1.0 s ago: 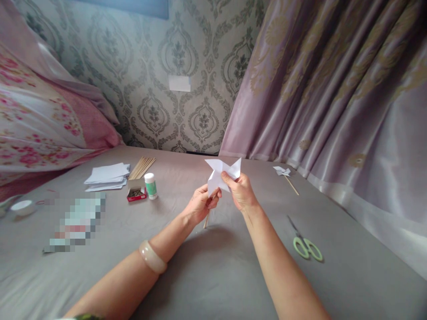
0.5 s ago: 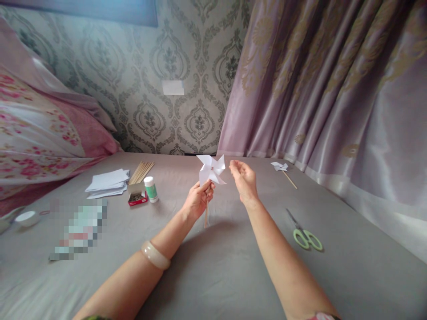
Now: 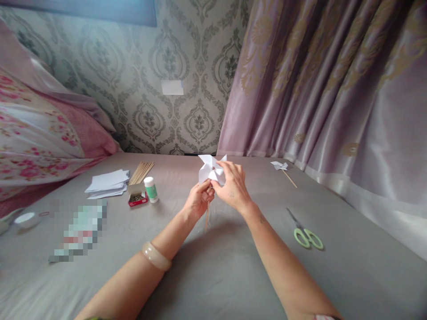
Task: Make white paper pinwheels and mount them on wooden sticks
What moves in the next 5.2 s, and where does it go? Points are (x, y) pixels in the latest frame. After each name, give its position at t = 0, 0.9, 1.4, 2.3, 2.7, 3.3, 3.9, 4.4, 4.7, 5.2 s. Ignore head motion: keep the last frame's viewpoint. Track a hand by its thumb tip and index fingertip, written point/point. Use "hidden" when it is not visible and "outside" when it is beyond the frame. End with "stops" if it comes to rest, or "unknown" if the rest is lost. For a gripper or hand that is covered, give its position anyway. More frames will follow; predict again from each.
white paper pinwheel on a wooden stick: (211, 169) (220, 174) (221, 174) (217, 170) (215, 168) (216, 169) (213, 167) stops
left hand: (213, 180)/(210, 183) (226, 187)/(221, 189) (226, 185)/(224, 192) (221, 180)/(219, 188) (219, 180)/(218, 185) (217, 179)/(213, 186) (216, 178)/(213, 184) (215, 175)/(212, 177) (198, 166)/(211, 175) (204, 166)/(210, 173)
right hand: (214, 180)/(216, 163) (224, 169)/(224, 164) (226, 168)/(226, 165) (221, 175)/(214, 162) (218, 178)/(210, 172) (237, 164)/(230, 157) (219, 176)/(219, 163) (216, 178)/(215, 167) (214, 179)/(214, 173) (212, 179)/(213, 177)

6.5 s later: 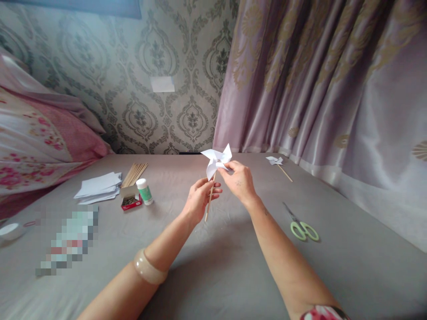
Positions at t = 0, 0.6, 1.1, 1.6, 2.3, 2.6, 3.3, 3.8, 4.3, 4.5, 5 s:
left hand: (215, 181)/(216, 180) (222, 188)/(219, 185) (218, 187)/(215, 184) (219, 187)/(216, 183) (214, 188)/(214, 182) (212, 187)/(213, 180) (215, 188)/(215, 182) (216, 189)/(216, 184) stops
right hand: (220, 168)/(219, 169) (223, 167)/(222, 168) (223, 164)/(224, 161) (237, 166)/(233, 167) (235, 173)/(233, 165) (229, 175)/(230, 162) (236, 182)/(229, 173) (243, 174)/(242, 154) (244, 169)/(245, 150) (245, 177)/(240, 160) (247, 169)/(246, 148)

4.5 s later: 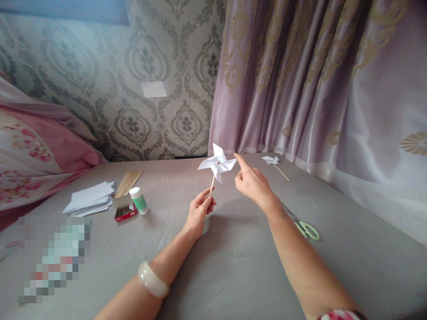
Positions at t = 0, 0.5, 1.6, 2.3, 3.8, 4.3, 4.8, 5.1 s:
white paper pinwheel on a wooden stick: (218, 164) (220, 163) (197, 162) (201, 163) (250, 158) (217, 174) (212, 182) (210, 180)
left hand: (213, 195)/(214, 189) (215, 196)/(215, 190) (210, 192)/(208, 191) (213, 193)/(212, 192) (215, 196)/(213, 195) (203, 185)/(200, 186) (202, 188)/(201, 190) (204, 190)/(203, 191)
right hand: (242, 181)/(236, 163) (244, 172)/(242, 150) (208, 204)/(208, 207) (216, 205)/(215, 207) (261, 183)/(259, 183) (251, 199)/(247, 202) (248, 210)/(245, 214) (245, 211)/(243, 215)

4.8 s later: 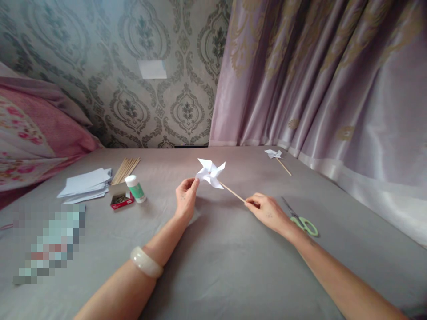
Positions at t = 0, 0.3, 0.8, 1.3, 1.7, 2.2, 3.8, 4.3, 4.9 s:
white paper pinwheel on a wooden stick: (211, 173) (210, 171) (235, 157) (254, 149) (255, 150) (254, 151) hidden hidden (256, 150)
right hand: (247, 203)/(244, 207) (244, 203)/(241, 207) (252, 187)/(250, 189) (262, 169)/(265, 168) (262, 165)/(266, 163) (261, 166)/(265, 164) unknown

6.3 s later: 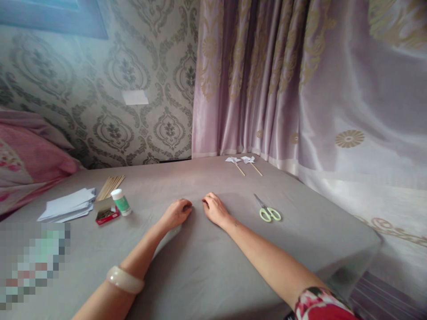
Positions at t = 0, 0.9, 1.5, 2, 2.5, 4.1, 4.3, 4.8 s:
left hand: (191, 210)/(194, 209) (160, 215)/(148, 232) (70, 206)/(71, 214) (48, 212)/(57, 209) (51, 216)/(56, 213) (96, 205)/(83, 204) (89, 202)/(78, 207) (76, 205)/(73, 207)

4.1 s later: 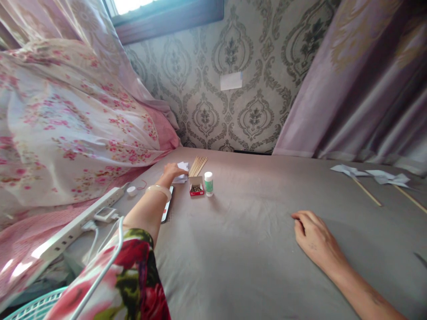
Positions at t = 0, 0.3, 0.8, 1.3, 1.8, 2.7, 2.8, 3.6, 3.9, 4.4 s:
white square paper sheet: hidden hidden (178, 167) (163, 147) (231, 163) (289, 214) (290, 215) (296, 196) (283, 191) (281, 191)
left hand: (189, 174)/(182, 170) (185, 170)/(179, 171) (179, 170)/(177, 170) (160, 146)/(159, 150) (219, 161)/(218, 162) (281, 194)/(275, 201) (275, 188)/(271, 198) (295, 212)/(287, 211) (286, 206)/(277, 207) (283, 205)/(276, 206)
right hand: (298, 221)/(291, 219) (297, 221)/(291, 218) (297, 221)/(291, 218) (297, 220)/(289, 218) (297, 216)/(290, 213) (307, 216)/(303, 218) (308, 217)/(306, 221) (303, 213)/(303, 215) (319, 239)/(319, 243) outside

